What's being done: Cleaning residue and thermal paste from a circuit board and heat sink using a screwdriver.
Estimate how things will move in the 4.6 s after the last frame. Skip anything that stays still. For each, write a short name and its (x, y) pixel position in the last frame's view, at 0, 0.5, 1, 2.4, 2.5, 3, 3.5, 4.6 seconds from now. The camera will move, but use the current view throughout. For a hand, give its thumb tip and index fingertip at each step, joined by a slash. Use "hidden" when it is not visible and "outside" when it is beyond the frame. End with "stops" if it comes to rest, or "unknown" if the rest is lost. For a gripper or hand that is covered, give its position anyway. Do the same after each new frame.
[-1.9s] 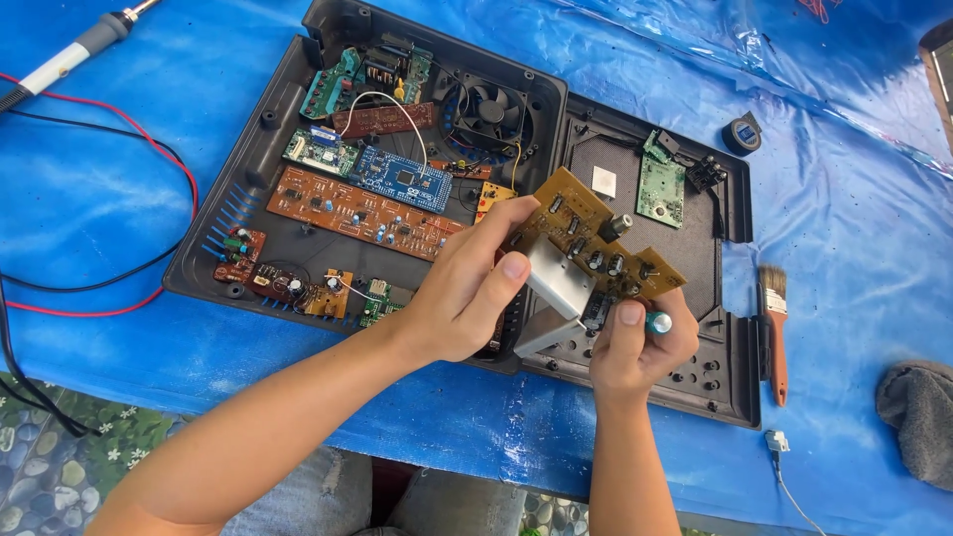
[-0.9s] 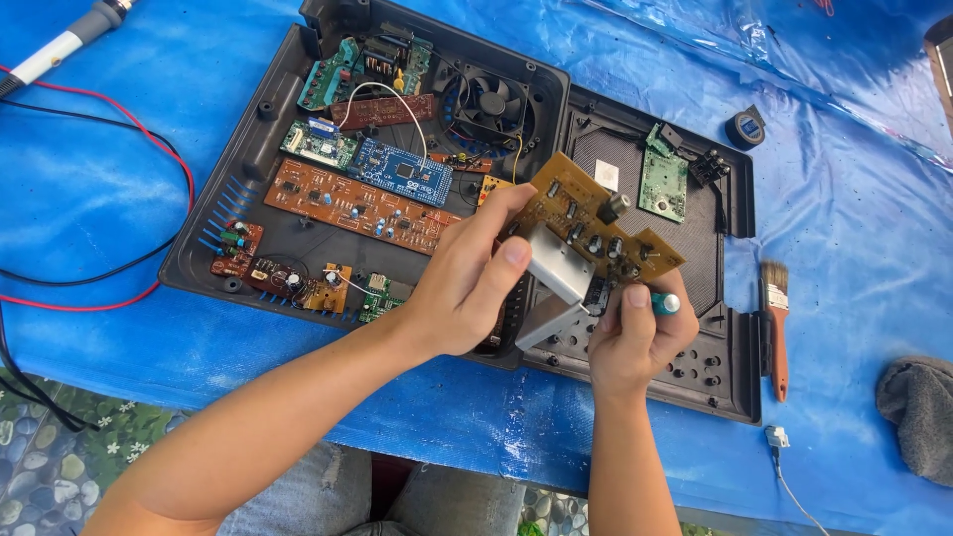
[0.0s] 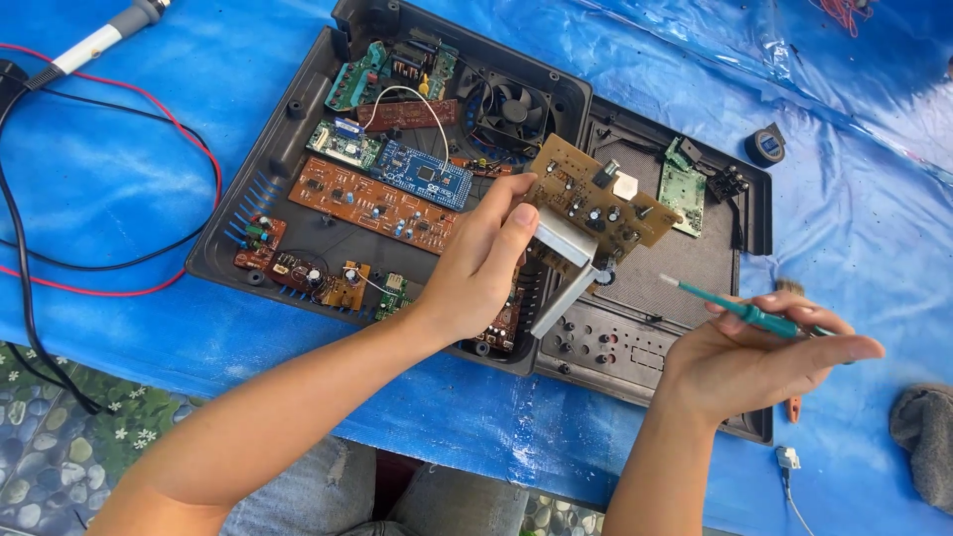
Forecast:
teal-handled screwdriver: (756, 316) (738, 298) (734, 301) (667, 313) (666, 309) (656, 310) (659, 313) (656, 318)
left hand: (527, 212)/(545, 185) (538, 224)/(552, 191) (547, 229)/(559, 205) (555, 228)/(551, 190) (555, 229)/(550, 190) (554, 230)/(550, 191) (546, 222)/(551, 201) (549, 219)/(552, 213)
right hand: (861, 367)/(800, 314) (820, 323)/(771, 296) (813, 294)/(775, 299) (633, 253)/(640, 249) (633, 251)/(636, 247) (634, 257)/(631, 260) (642, 258)/(636, 261) (626, 267)/(620, 264)

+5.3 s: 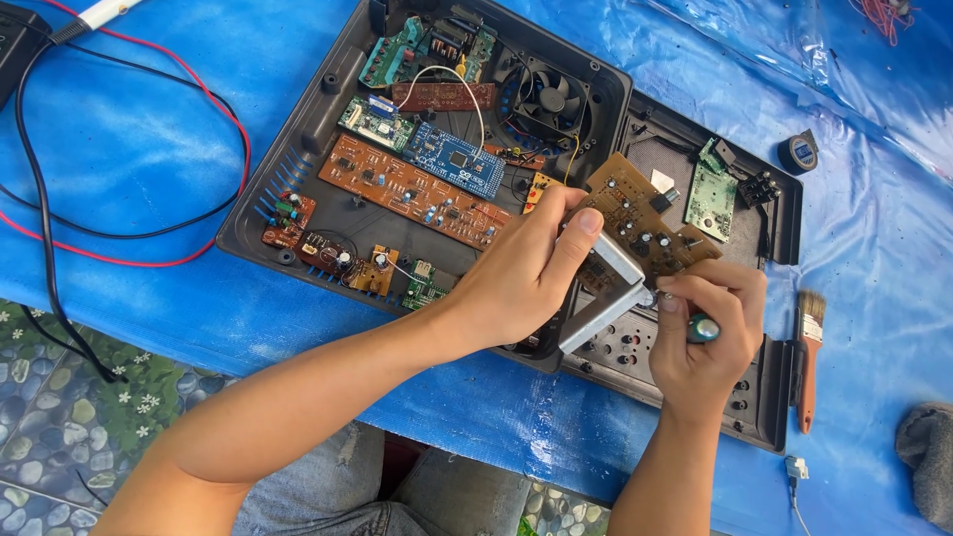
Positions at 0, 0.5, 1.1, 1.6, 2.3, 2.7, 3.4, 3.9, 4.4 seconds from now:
teal-handled screwdriver: (701, 329) (730, 329) (731, 320) (716, 317) (701, 312) (703, 309) (716, 324) (697, 319) (699, 318)
left hand: (592, 222)/(593, 216) (589, 221)/(591, 203) (591, 224)/(587, 196) (590, 228)/(585, 197) (593, 235)/(582, 197) (599, 232)/(588, 199) stops
right hand: (677, 284)/(663, 282) (704, 286)/(712, 279) (699, 282)/(713, 267) (671, 278)/(685, 274) (665, 267)/(674, 266) (663, 257)/(666, 252) (715, 273)/(726, 268) (668, 278)/(683, 254) (665, 272)/(679, 271)

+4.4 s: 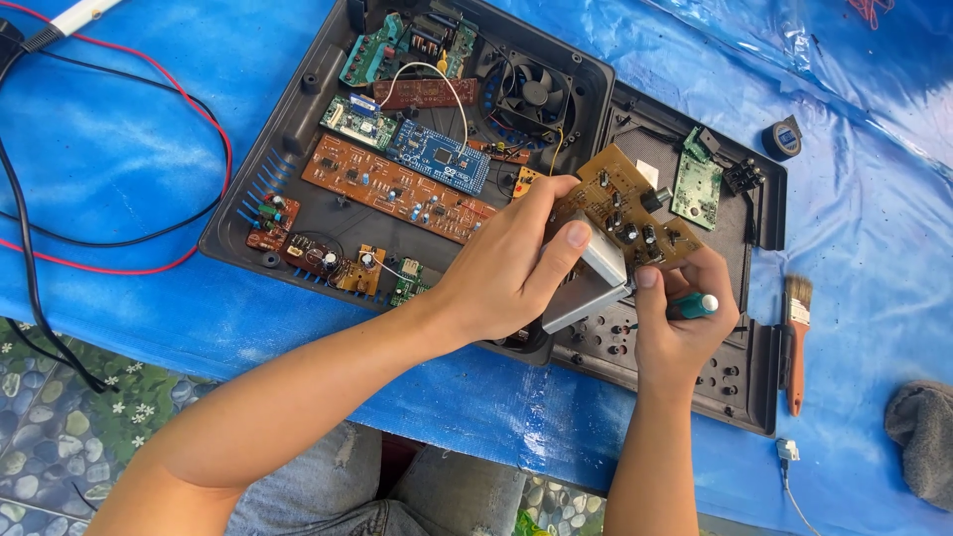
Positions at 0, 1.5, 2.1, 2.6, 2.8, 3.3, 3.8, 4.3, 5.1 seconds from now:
teal-handled screwdriver: (686, 307) (687, 319) (686, 319) (708, 319) (709, 317) (689, 313) (698, 303) (700, 303) (687, 305)
left hand: (581, 231)/(579, 187) (580, 223)/(577, 193) (581, 226)/(579, 197) (587, 238)/(585, 206) (588, 239)/(584, 211) (586, 239)/(582, 205) (588, 241)/(581, 198) stops
right hand: (652, 262)/(666, 260) (647, 267)/(670, 253) (645, 267)/(669, 254) (692, 262)/(701, 250) (691, 256)/(689, 247) (657, 264)/(676, 224) (660, 273)/(666, 251) (662, 272)/(667, 256) (646, 271)/(671, 243)

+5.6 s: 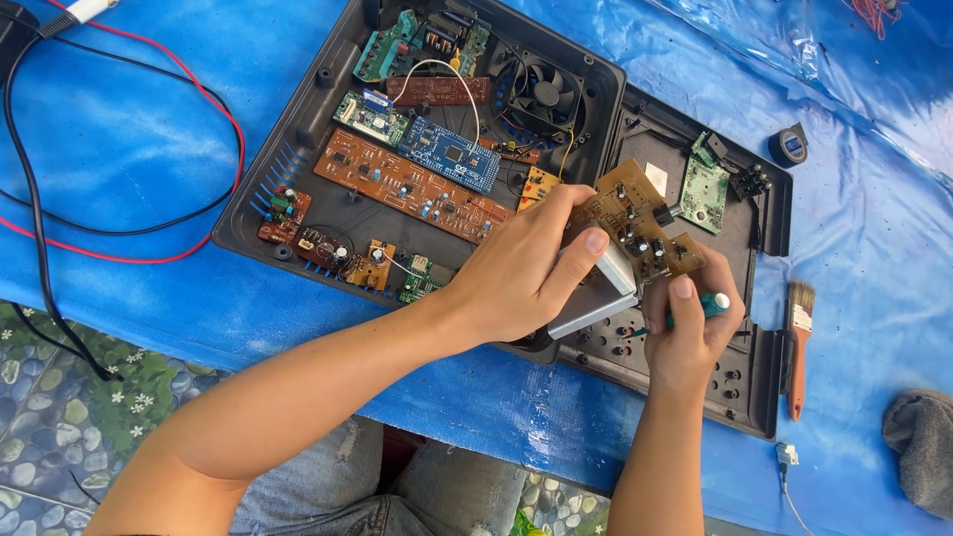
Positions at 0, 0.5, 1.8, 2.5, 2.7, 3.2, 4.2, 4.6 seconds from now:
circuit board with metal heat sink: (630, 238) (628, 232) (663, 199) (708, 253) (703, 243) (627, 174) (603, 189) (631, 228)
teal-handled screwdriver: (706, 307) (699, 306) (661, 308) (707, 326) (694, 332) (676, 329) (670, 314) (666, 324)
left hand: (597, 235)/(591, 197) (597, 231)/(592, 199) (609, 232)/(620, 154) (635, 324)/(644, 187) (621, 294)/(622, 193) (589, 205)/(597, 157) (612, 293)/(589, 155) (621, 318)/(625, 211)
right hand: (687, 279)/(673, 242) (666, 273)/(672, 245) (595, 289)/(627, 277) (684, 324)/(727, 282) (662, 325)/(692, 275) (639, 310)/(654, 256) (614, 311)/(695, 238) (599, 312)/(663, 244)

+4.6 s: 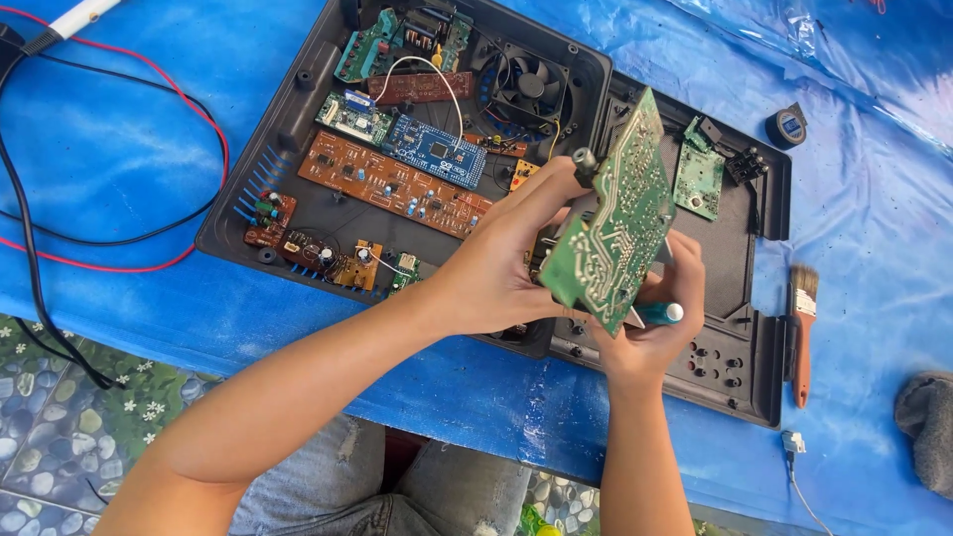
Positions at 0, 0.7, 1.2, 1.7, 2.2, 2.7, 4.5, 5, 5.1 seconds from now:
circuit board with metal heat sink: (615, 219) (583, 225) (581, 225) (592, 195) (614, 152) (637, 167) (618, 255) (635, 266) (631, 266)
teal-handled screwdriver: (657, 314) (658, 316) (649, 315) (659, 313) (645, 298) (627, 281) hidden hidden hidden
left hand: (607, 310)/(604, 201) (580, 301)/(593, 198) (548, 293)/(562, 240) (596, 293)/(595, 172) (607, 269)/(594, 173) (575, 252)/(577, 152) (604, 278)/(653, 207) (603, 288)/(669, 221) (596, 286)/(653, 227)
right hand: (588, 305)/(652, 234) (590, 307)/(658, 231) (593, 290)/(658, 241) (590, 273)/(668, 228) (597, 243)/(671, 235) (613, 240)/(643, 208) (594, 500)/(621, 485) (572, 403)/(598, 376) (572, 383)/(599, 352)

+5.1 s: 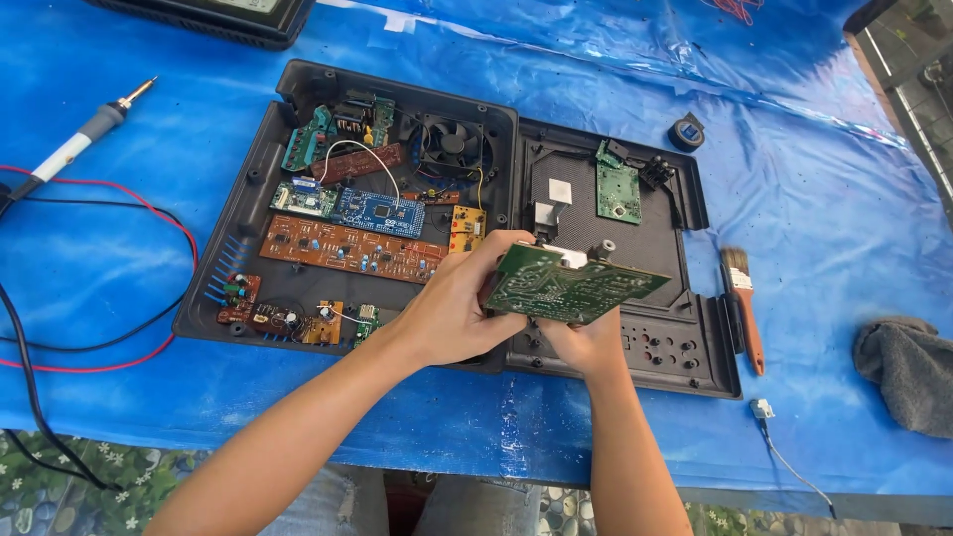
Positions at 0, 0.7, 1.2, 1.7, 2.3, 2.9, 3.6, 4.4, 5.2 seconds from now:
circuit board with metal heat sink: (570, 286) (537, 237) (581, 262) (551, 258) (535, 271) (566, 242) (551, 241) (568, 238) (532, 280)
teal-handled screwdriver: hidden (587, 299) (582, 312) (577, 324) (566, 337) (585, 308) (596, 311) (610, 315) (592, 299)
left hand: (511, 307)/(540, 247) (510, 296)/(521, 248) (516, 311)/(535, 231) (498, 270)/(491, 260) (478, 269)/(484, 273) (534, 315)/(534, 305) (522, 303)/(524, 298) (542, 318)/(521, 248) (539, 315)/(508, 217)
right hand: (561, 412)/(580, 375) (576, 301)/(539, 260) (611, 318)/(588, 260) (533, 327)/(548, 283) (526, 341)/(547, 305) (606, 314)/(574, 265) (581, 300)/(570, 285) (593, 280)/(577, 298) (575, 280)/(556, 289)

